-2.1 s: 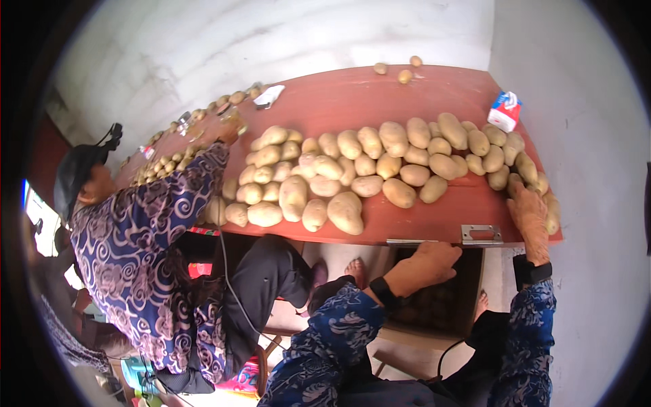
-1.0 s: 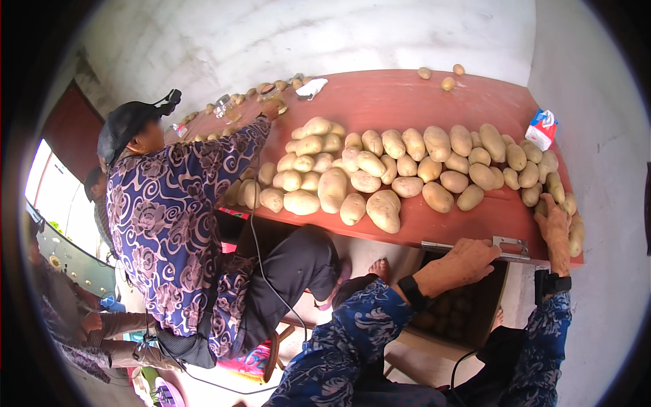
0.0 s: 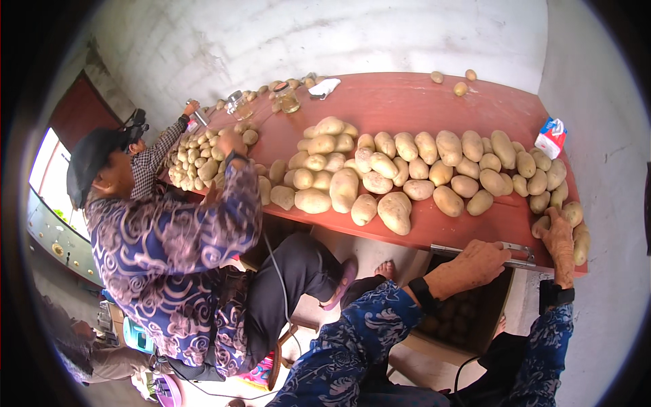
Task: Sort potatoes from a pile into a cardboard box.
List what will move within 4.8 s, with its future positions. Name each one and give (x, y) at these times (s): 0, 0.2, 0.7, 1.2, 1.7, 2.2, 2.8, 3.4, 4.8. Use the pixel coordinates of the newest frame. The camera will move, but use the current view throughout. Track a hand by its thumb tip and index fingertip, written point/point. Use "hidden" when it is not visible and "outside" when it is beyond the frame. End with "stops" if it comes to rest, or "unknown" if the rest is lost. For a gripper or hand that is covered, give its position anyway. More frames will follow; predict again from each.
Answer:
small brownish potato: (541, 226) (541, 227) (519, 236) (473, 277) hidden hidden hidden hidden hidden
small oval potato: (539, 201) (539, 201) (539, 201) (539, 201) (539, 201) (539, 201) (539, 201) (521, 231) hidden
slim yellow potato: (558, 194) (558, 194) (558, 194) (558, 194) (558, 194) (558, 194) (558, 194) (558, 194) (549, 209)
left hand: (503, 270)/(504, 260) (499, 267)/(503, 257) (505, 242)/(500, 219) (497, 271)/(496, 266) (488, 293)/(488, 281) (494, 293)/(498, 277) (505, 284)/(509, 271) (520, 247)/(504, 209) (496, 276)/(500, 267)
right hand: (542, 230)/(549, 213) (542, 241)/(549, 217) (516, 251)/(518, 226) (512, 242)/(509, 225) (553, 218)/(557, 194) (552, 217)/(553, 197) (554, 218)/(555, 192) (530, 237)/(528, 214) (555, 217)/(552, 197)

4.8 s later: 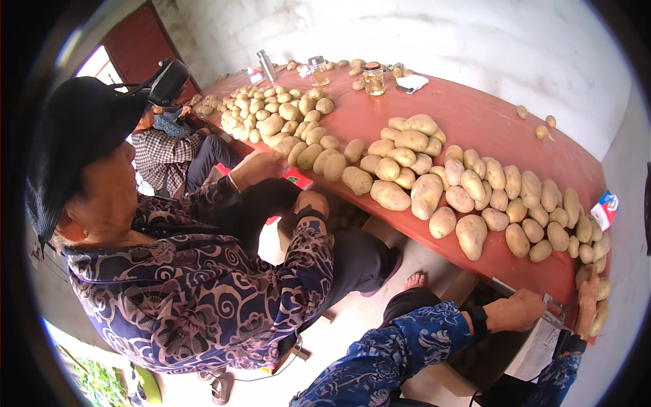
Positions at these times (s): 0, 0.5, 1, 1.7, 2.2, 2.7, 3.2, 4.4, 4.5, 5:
pale oval potato: (586, 252) (586, 252) (586, 252) (586, 252) (586, 252) (575, 266) (567, 277) (563, 287) (570, 293) (530, 332)
left hand: (528, 321)/(533, 314) (530, 312)/(553, 285) (549, 305)/(555, 280) (505, 332)/(510, 321) (519, 328)/(522, 321) (526, 320)/(528, 314) (533, 309)/(534, 306) (535, 299)/(536, 288) (524, 299)/(527, 286) (510, 306)/(522, 288)
right hand: (587, 284)/(590, 265) (577, 280)/(583, 269) (539, 299)/(543, 279) (581, 268)/(592, 254) (582, 266)/(590, 252) (574, 276)/(585, 261) (569, 290)/(579, 270) (557, 300)/(564, 288) (554, 298)/(570, 288) (513, 329)/(531, 320)

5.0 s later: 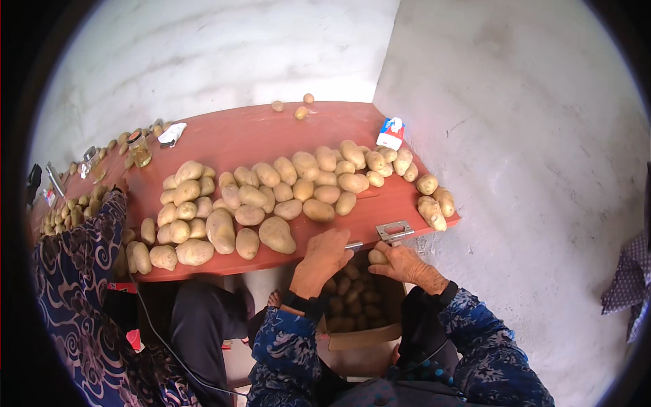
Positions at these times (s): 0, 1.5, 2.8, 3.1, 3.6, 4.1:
small tan potato: (375, 178) (375, 178) (375, 178) (375, 178) (385, 182) (385, 250)
right hand: (372, 268)/(381, 250) (377, 170)/(372, 154) (395, 175)/(388, 161) (389, 177)/(384, 165) (386, 189)/(385, 177) (384, 261)/(379, 247)

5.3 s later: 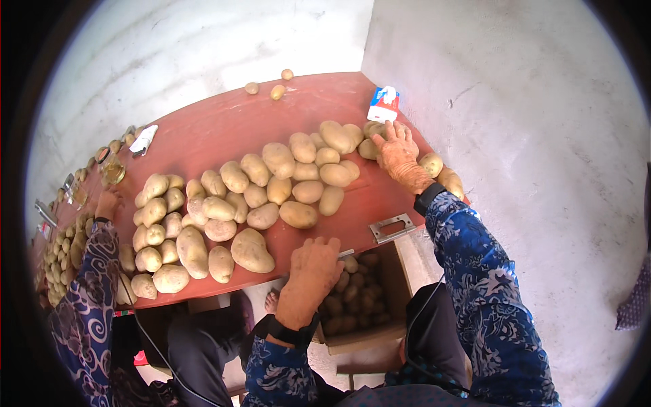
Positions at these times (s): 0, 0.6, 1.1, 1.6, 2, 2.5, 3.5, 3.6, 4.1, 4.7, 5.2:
dusky oval potato: (374, 129) (374, 129) (374, 130) (364, 121) (356, 129) stops
round tan potato: (350, 170) (350, 170) (350, 170) (350, 170) (350, 170) (350, 170) (347, 174) (346, 172) (355, 171) (376, 109) (372, 124)
right hand: (382, 155)/(375, 135) (382, 141)/(374, 133) (387, 154)/(379, 142) (366, 125)/(362, 112) (357, 143)/(357, 122) (363, 147)/(363, 121) (343, 185)/(340, 161) (339, 186)/(336, 162) (349, 188)/(350, 167) (376, 113)/(383, 103) (375, 127)/(374, 121)

